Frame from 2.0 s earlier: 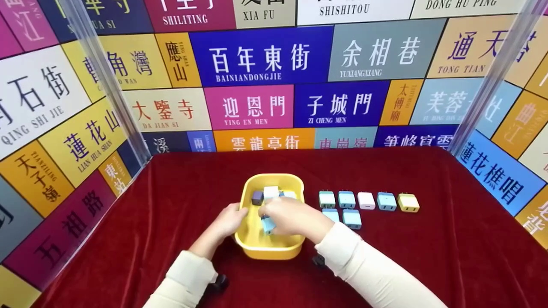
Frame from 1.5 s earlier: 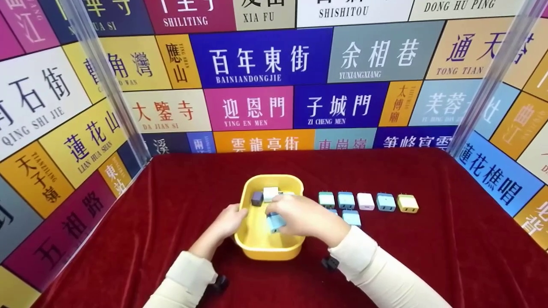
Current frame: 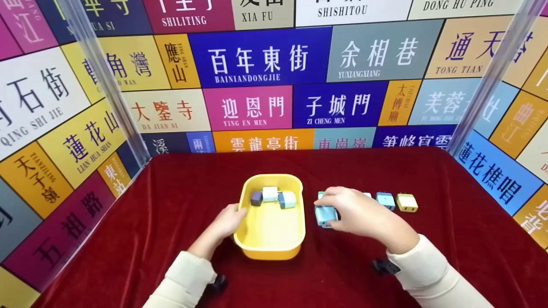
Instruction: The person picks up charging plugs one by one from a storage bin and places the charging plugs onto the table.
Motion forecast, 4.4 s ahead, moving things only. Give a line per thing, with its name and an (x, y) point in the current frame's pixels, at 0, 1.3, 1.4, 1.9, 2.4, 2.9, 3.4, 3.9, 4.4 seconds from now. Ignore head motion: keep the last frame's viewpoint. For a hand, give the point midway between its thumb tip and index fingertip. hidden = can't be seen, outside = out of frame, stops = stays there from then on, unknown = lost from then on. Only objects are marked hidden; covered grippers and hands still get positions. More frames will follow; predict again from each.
blue charging plug: (325, 214) (369, 215) (370, 215) (374, 216) (373, 217) stops
right hand: (327, 211) (371, 212) stops

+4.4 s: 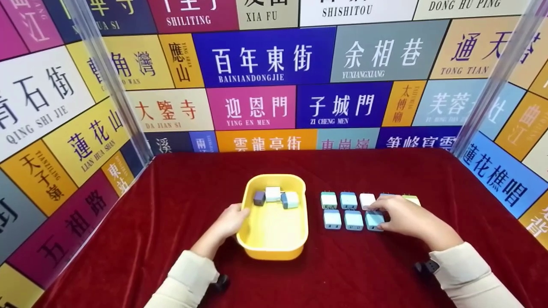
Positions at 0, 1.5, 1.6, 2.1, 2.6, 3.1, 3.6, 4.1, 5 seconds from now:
blue charging plug: (290, 199) (290, 199) (290, 199) (290, 199) (290, 199) (290, 199) (286, 200) (285, 205) (280, 214)
right hand: (377, 214) (370, 208) (369, 206) (360, 197) (330, 190) (298, 192) (288, 198) (294, 201) (289, 206)

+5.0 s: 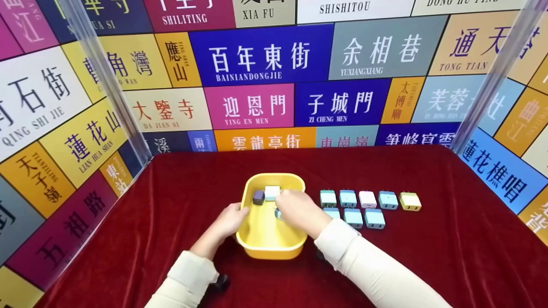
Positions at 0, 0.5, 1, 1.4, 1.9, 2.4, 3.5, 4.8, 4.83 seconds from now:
blue charging plug: (279, 213) (276, 216) (279, 221) (279, 225) (281, 227) (283, 223) (312, 217) (371, 217) (372, 217)
right hand: (288, 205) (282, 215) (286, 216) (289, 220) (289, 224) (287, 219) (312, 213) (373, 213) (374, 213)

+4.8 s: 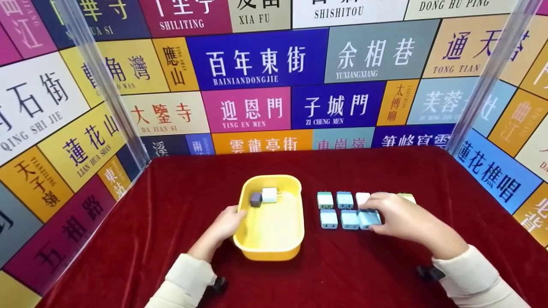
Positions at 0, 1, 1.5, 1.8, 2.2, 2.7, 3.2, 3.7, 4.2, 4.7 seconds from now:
blue charging plug: (368, 218) (395, 212) (394, 216) (393, 218) stops
right hand: (370, 214) (396, 208) (395, 211) (393, 213) (393, 215) (392, 215) (392, 216) (393, 216) (394, 210) (396, 202)

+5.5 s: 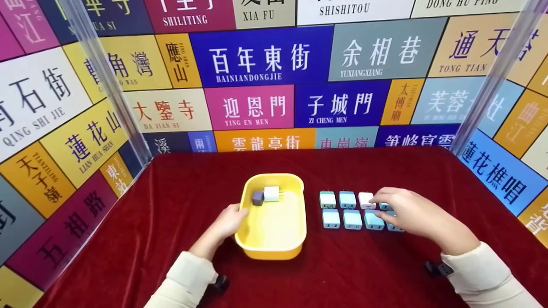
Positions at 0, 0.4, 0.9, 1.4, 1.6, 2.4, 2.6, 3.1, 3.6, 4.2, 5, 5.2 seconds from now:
pale blue charging plug: (271, 193) (271, 193) (271, 193) (271, 193) (271, 193) (268, 195) (268, 195) (269, 198) (273, 206) (274, 217) stops
right hand: (377, 207) (357, 197) (319, 188) (287, 188) (281, 189) (276, 194) (279, 197) (282, 199) (282, 197) (282, 207) (280, 211) (282, 214)

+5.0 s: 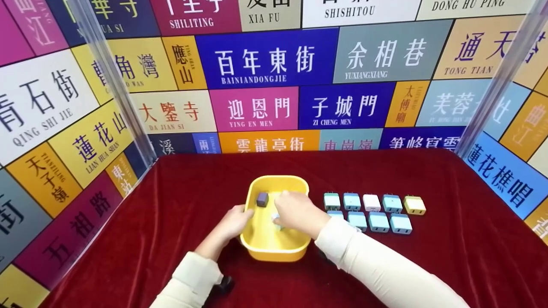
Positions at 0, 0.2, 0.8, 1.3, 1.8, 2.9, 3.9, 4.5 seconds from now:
pale blue charging plug: (277, 221) (278, 222) (282, 228) (284, 231) (288, 222) (329, 209) (373, 213) (397, 212)
right hand: (285, 213) (287, 215) (291, 223) (289, 229) (291, 222) (331, 206) (375, 211) (400, 211)

